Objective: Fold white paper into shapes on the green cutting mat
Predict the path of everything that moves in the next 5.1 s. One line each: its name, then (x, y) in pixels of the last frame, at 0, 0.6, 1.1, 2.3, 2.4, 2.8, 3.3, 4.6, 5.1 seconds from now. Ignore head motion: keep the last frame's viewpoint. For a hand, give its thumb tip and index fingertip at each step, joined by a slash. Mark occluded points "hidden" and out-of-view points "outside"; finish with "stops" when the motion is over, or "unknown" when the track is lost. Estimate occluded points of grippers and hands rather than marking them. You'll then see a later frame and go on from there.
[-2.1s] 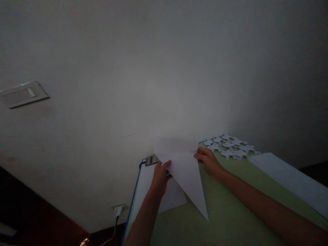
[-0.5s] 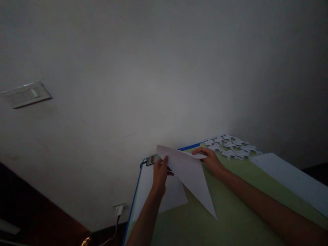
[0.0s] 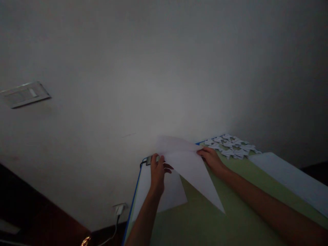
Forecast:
left hand: (165, 156)/(162, 156) (163, 155)/(161, 155) (163, 155)/(161, 157) (166, 157)/(162, 157) (167, 157)/(164, 157) (169, 158)/(166, 157) (168, 159)/(166, 157) (173, 158)/(172, 160) (175, 161)/(174, 158)

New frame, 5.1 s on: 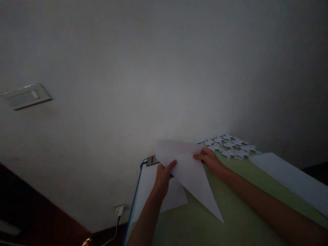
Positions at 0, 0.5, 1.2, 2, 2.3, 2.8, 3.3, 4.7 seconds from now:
white paper sheet with triangular fold: (189, 169) (190, 169) (189, 168) (193, 176) (198, 187) (192, 191) (189, 187) (194, 186)
left hand: (176, 161)/(175, 159) (177, 162)/(176, 160) (176, 161)/(175, 159) (180, 163)/(180, 167) (188, 167)/(189, 171) (174, 159)/(181, 163) (172, 156)/(182, 158) (172, 157)/(185, 158)
right hand: (194, 157)/(192, 152) (194, 158)/(191, 152) (196, 157)/(192, 153) (195, 150)/(195, 141) (189, 161)/(190, 141) (189, 165)/(182, 154) (188, 166)/(189, 145) (193, 158)/(188, 151)

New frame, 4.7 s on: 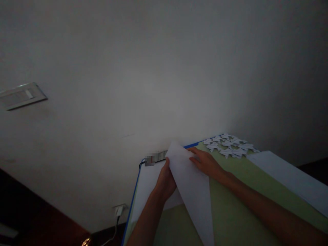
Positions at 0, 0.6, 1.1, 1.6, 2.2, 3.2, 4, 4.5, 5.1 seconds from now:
white paper sheet with triangular fold: (192, 186) (189, 184) (179, 159) (186, 127) (185, 113) (208, 119) (220, 139) (221, 138) (224, 133)
left hand: (170, 156)/(183, 157) (160, 154)/(168, 152) (176, 159)/(173, 148) (180, 119)/(178, 116) (170, 106)/(167, 102) (178, 119)/(177, 99) (191, 121)/(185, 97) (193, 121)/(187, 99) (195, 121)/(192, 99)
right hand: (191, 158)/(186, 151) (180, 170)/(178, 155) (185, 167)/(179, 151) (180, 133)/(181, 125) (187, 114)/(178, 101) (192, 109)/(182, 108) (199, 98)/(192, 95) (197, 100)/(195, 100) (199, 98)/(203, 81)

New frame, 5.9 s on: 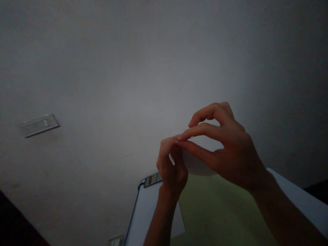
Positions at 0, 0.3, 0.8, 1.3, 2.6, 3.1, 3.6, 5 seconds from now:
white paper sheet with triangular fold: (199, 154) (197, 154) (198, 154) (199, 157) (199, 161) (197, 149) (199, 150) (184, 150)
left hand: (177, 150)/(178, 140) (179, 152)/(179, 141) (179, 150)/(178, 139) (179, 150)/(180, 138) (189, 147)/(184, 134) (196, 151)/(191, 140) (194, 150)/(189, 142) (179, 145)/(175, 145)
right hand: (185, 140)/(181, 141) (187, 144)/(181, 145) (184, 144)/(181, 143) (183, 141)/(180, 142) (191, 133)/(188, 136) (200, 121)/(200, 120) (198, 133)/(194, 117) (203, 131)/(201, 114)

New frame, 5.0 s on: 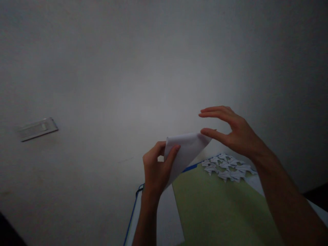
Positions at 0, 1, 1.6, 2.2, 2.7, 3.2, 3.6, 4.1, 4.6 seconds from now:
white paper sheet with triangular fold: (183, 152) (184, 160) (184, 151) (185, 154) (186, 162) (185, 187) (184, 185) (185, 193) (185, 194)
left hand: (178, 148)/(174, 147) (172, 151)/(173, 143) (178, 147)/(173, 144) (182, 148)/(184, 146) (182, 150)/(185, 150) (189, 186)/(195, 181) (189, 202)/(192, 198) (193, 210)/(197, 206) (194, 210)/(198, 206)
right hand: (201, 133)/(199, 117) (194, 142)/(191, 135) (193, 139)/(189, 133) (187, 148)/(180, 139) (189, 153)/(179, 146) (195, 185)/(192, 182) (198, 197)/(191, 191) (200, 204)/(191, 196) (200, 204)/(191, 197)

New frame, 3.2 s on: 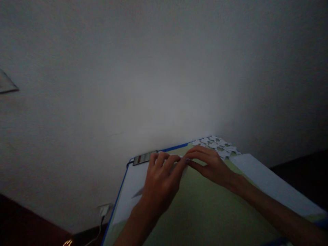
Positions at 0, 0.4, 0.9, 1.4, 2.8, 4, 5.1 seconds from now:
white paper sheet with triangular fold: (177, 165) (174, 162) (174, 169) (174, 171) (172, 173) stops
left hand: (181, 165)/(189, 160) (177, 177)/(181, 174) (180, 184)/(184, 180) (181, 183)/(185, 181) (180, 184)/(182, 184) (179, 185)/(182, 184) (178, 183)/(180, 182)
right hand: (187, 164)/(184, 161) (186, 173)/(180, 169) (186, 178)/(179, 173) (187, 179)/(180, 173) (187, 181)/(180, 180) stops

